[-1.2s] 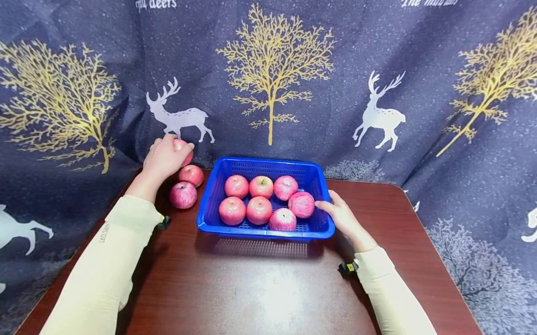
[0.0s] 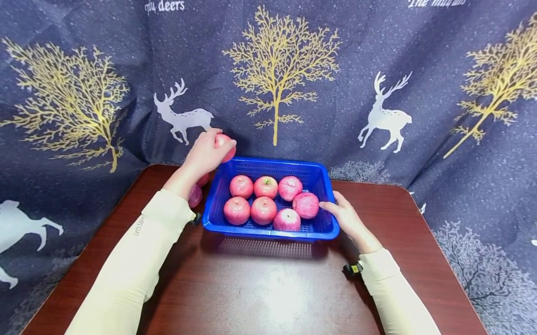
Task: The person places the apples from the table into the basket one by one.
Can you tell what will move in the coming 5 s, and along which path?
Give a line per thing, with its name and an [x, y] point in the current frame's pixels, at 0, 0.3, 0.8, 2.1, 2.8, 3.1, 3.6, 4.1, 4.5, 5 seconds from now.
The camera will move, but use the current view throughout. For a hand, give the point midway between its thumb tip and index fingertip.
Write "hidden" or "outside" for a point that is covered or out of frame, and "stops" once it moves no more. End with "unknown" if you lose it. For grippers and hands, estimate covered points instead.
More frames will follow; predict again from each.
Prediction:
red apple: [222, 148] [233, 151] [248, 156] [279, 179] [284, 191] stops
left hand: [225, 135] [236, 139] [253, 146] [287, 180] [293, 193] [295, 194] [292, 195] [291, 193] [284, 186] [268, 175]

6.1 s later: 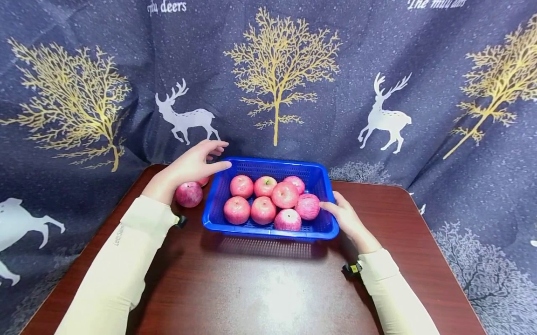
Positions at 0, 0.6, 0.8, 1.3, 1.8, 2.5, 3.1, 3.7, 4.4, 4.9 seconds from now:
streaked pink apple: [189, 195] [189, 195] [189, 195] [189, 195] [189, 195] [191, 192] [192, 192] [192, 192] [189, 187] [185, 180]
left hand: [227, 155] [208, 157] [204, 161] [197, 169] [196, 174] [197, 182] [199, 186] [197, 187] [192, 184] [188, 175]

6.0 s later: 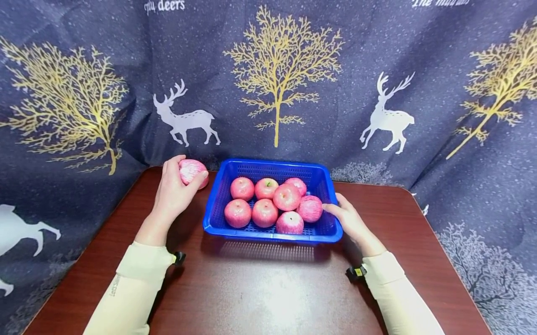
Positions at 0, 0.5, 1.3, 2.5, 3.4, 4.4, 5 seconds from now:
streaked pink apple: [191, 174] [201, 175] [227, 192] [242, 208] [254, 212] [252, 214] [250, 216]
left hand: [191, 164] [201, 167] [232, 188] [253, 204] [265, 211] [264, 213] [255, 204]

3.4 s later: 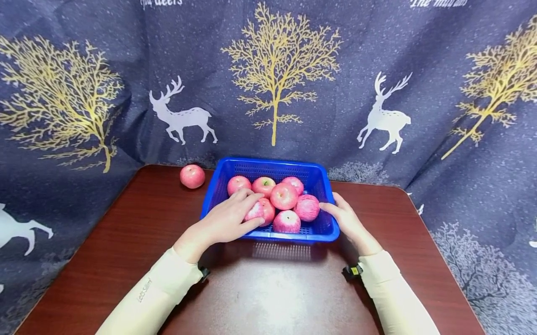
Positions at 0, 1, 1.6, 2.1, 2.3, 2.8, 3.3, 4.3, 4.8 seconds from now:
left hand: [263, 210] [261, 212] [253, 203] [231, 184] [223, 178] [200, 161] [193, 155] [196, 165] [201, 167]

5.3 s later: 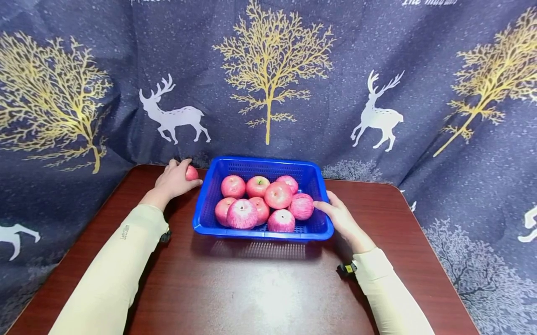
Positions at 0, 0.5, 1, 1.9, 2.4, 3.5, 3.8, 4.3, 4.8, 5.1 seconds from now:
red apple: [187, 176] [188, 176] [187, 176] [192, 161] [207, 150] [239, 171] [242, 178] [245, 186] stops
left hand: [194, 170] [194, 171] [193, 170] [196, 152] [211, 141] [245, 165] [249, 172] [253, 181] stops

